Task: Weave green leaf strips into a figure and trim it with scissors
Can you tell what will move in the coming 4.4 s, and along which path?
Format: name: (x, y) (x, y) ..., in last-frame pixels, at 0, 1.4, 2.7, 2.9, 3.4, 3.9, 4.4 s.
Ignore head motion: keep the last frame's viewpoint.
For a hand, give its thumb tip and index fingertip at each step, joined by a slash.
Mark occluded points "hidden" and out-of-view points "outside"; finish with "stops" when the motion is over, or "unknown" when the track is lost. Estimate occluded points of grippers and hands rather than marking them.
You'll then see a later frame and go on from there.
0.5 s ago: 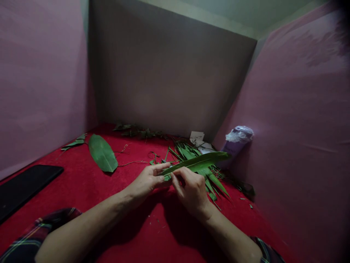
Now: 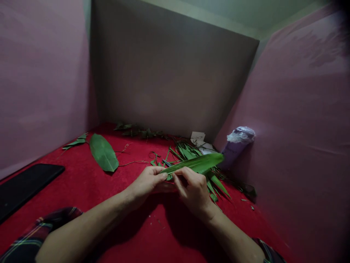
left hand: (172, 176)/(175, 176) (170, 172)/(174, 177) (172, 173)/(171, 179) (172, 174)/(171, 179) (172, 173)/(167, 176) stops

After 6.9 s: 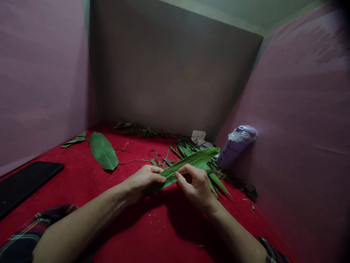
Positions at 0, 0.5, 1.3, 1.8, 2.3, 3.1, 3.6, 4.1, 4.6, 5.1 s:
long green leaf with split strip: (185, 164) (185, 164) (187, 163) (187, 163) (187, 163) (184, 163) (180, 163) (170, 175) (169, 176) (167, 178)
left hand: (168, 180)/(169, 180) (169, 179)/(169, 180) (169, 179)/(169, 181) (169, 179)/(169, 181) (170, 177)/(165, 177) (167, 176)/(161, 179) (169, 182)/(167, 182) (172, 176)/(165, 182) (171, 179)/(165, 184) (172, 179)/(168, 183)

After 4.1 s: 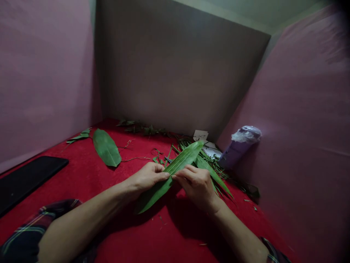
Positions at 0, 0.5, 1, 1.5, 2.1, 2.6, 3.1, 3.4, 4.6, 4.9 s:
long green leaf with split strip: (172, 173) (171, 174) (169, 176) (166, 182) (160, 192) (158, 196) (157, 197) (159, 194) (155, 191) (146, 191)
left hand: (175, 174)/(167, 180) (174, 177)/(167, 182) (174, 177)/(170, 181) (174, 179)/(170, 185) (175, 174)/(169, 182) (175, 177)/(172, 184) (175, 181)/(169, 187) (175, 179)/(171, 186) (172, 175)/(166, 182) (165, 167)/(162, 175)
right hand: (177, 176)/(176, 181) (179, 173)/(179, 177) (176, 175)/(176, 179) (183, 169)/(183, 174) (178, 176)/(177, 179) (188, 164)/(187, 168) (209, 153)/(208, 155) (210, 153)/(209, 156) (201, 156)/(204, 160) (202, 159)/(206, 162)

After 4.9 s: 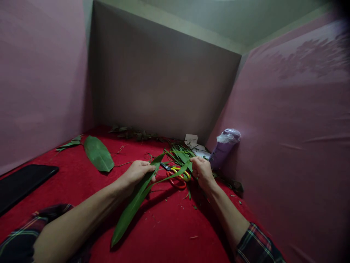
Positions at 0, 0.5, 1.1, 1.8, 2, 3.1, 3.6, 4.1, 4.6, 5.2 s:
long green leaf with split strip: (139, 193) (139, 183) (145, 179) (150, 175) (152, 175) (161, 162) (161, 163) (161, 162) (161, 164) (164, 164)
left hand: (157, 168)/(155, 176) (145, 157)/(145, 161) (146, 158)/(149, 160) (149, 157)/(153, 159) (149, 157)/(153, 159) (164, 174)/(162, 173) (162, 171)/(162, 172) (164, 173)/(164, 173) (163, 173)/(164, 172) (166, 176)/(164, 178)
right hand: (191, 160)/(195, 162) (191, 163)/(194, 165) (184, 160)/(186, 164) (163, 176)/(163, 183) (158, 180)/(167, 191) (166, 170)/(170, 179) (165, 174)/(170, 177) (166, 172)/(170, 176) (165, 172)/(172, 177) (169, 168)/(174, 174)

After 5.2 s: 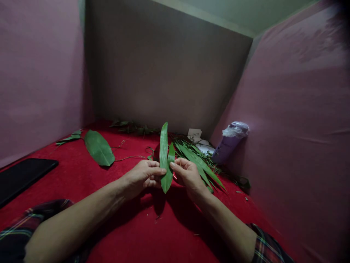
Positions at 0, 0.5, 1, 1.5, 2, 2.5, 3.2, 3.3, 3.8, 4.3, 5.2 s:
long green leaf with split strip: (165, 159) (173, 151) (174, 149) (177, 149) (180, 150) stops
left hand: (168, 171)/(166, 173) (166, 165)/(162, 169) (164, 166)/(160, 169) (166, 167)/(161, 170) (166, 167)/(163, 170) (166, 167)/(164, 168) (166, 167)/(163, 170) (166, 167)/(162, 171) (167, 167)/(164, 170) (166, 166)/(167, 169) (166, 164)/(164, 170)
right hand: (171, 163)/(176, 169) (173, 161)/(180, 168) (186, 154)/(183, 159) (178, 160)/(177, 162) (183, 158)/(183, 161) (184, 157)/(185, 160) (180, 161)/(180, 163) (182, 160)/(181, 163) (177, 165)/(177, 166) (176, 167)/(174, 167) (182, 161)/(180, 164)

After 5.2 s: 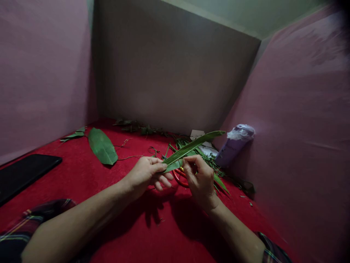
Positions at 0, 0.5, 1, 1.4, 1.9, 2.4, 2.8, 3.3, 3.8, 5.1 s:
long green leaf with split strip: (186, 150) (185, 151) (185, 151) (184, 151) (184, 152) (185, 151) (189, 147) (199, 118) (184, 146) (189, 146)
left hand: (170, 165)/(169, 171) (170, 167)/(169, 172) (169, 166)/(168, 171) (169, 166)/(168, 171) (170, 166)/(167, 172) (168, 166)/(165, 169) (160, 160)/(157, 165) (153, 151)/(148, 155) (163, 161)/(160, 165) (169, 167)/(165, 171)
right hand: (186, 163)/(184, 165) (188, 161)/(186, 163) (189, 160)/(187, 161) (190, 159)/(190, 160) (198, 154)/(197, 156) (211, 150)/(211, 152) (220, 151)/(220, 152) (224, 151)/(223, 153) (202, 151)/(198, 153) (188, 155)/(187, 156)

